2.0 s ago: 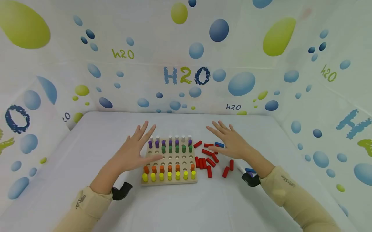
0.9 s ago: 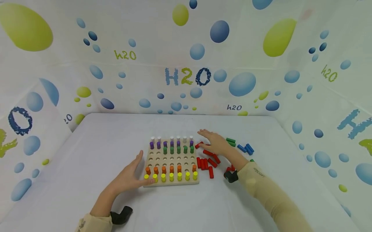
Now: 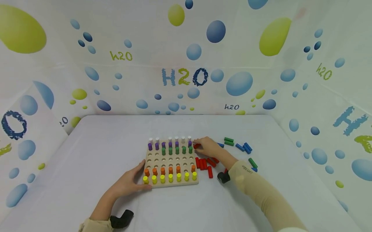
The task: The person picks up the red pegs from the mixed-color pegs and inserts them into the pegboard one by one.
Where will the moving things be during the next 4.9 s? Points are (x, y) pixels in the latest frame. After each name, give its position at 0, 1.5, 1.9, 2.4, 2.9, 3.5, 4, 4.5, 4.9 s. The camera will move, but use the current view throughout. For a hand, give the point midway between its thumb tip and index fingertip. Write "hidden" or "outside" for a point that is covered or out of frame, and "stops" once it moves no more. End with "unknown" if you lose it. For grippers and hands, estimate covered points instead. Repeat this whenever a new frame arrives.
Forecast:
red cylindrical peg: (196, 146) (199, 137) (192, 134) (179, 138) (166, 145) (154, 152) (151, 158) stops
right hand: (189, 147) (192, 137) (186, 135) (174, 138) (161, 144) (149, 151) (145, 156) stops

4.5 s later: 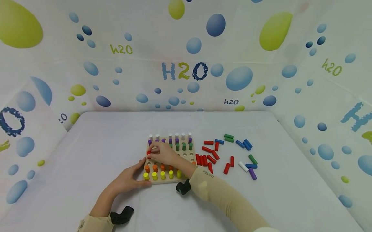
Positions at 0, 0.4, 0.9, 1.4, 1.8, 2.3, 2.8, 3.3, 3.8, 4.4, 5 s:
right hand: (144, 155) (143, 153) (143, 146) (158, 139) (176, 135) (193, 135) (201, 136) (202, 143) (202, 147) (202, 147) (202, 140)

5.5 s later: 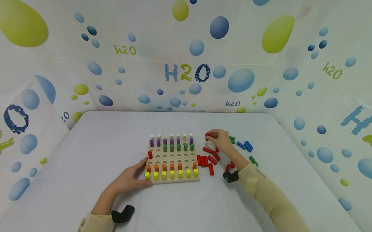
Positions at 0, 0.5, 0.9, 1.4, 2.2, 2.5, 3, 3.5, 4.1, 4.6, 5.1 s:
red cylindrical peg: (208, 137) (197, 137) (186, 138) (169, 143) (156, 151) (158, 154) stops
right hand: (202, 136) (192, 135) (181, 136) (164, 142) (151, 149) (152, 151) (152, 154) (152, 155) (154, 149) (167, 144) (184, 140)

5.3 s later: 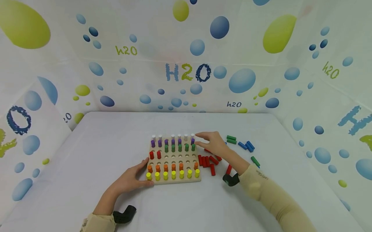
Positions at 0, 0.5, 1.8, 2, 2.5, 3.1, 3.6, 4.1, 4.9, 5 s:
red cylindrical peg: (208, 151) (208, 151) (204, 148) (204, 146) (203, 141) (195, 138) (173, 151) stops
right hand: (191, 140) (199, 140) (199, 150) (199, 150) (199, 145) (196, 141) (186, 141) (182, 141) (196, 138) (197, 138)

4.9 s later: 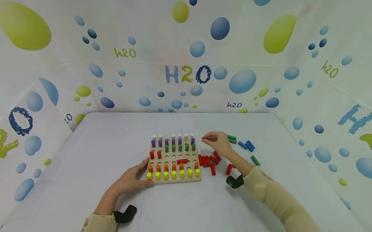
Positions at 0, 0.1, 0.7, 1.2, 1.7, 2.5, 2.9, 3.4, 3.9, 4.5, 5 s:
red cylindrical peg: (220, 147) (220, 147) (220, 147) (220, 147) (219, 148) (218, 147) (216, 141) (212, 139) (204, 137) (192, 138) (181, 140)
right hand: (198, 140) (199, 139) (212, 140) (215, 144) (215, 144) (214, 144) (211, 142) (208, 138) (200, 136) (188, 136) (177, 139)

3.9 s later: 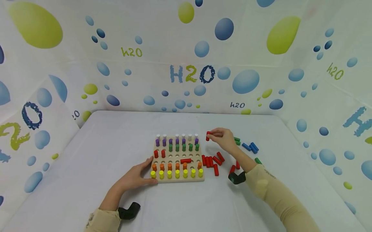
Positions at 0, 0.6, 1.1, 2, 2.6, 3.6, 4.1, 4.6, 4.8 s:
red cylindrical peg: (208, 136) (196, 136) (185, 138) (171, 148) (170, 152) stops
right hand: (204, 135) (192, 135) (181, 137) (167, 148) (165, 151) (165, 154) (170, 147) (177, 150) (177, 155)

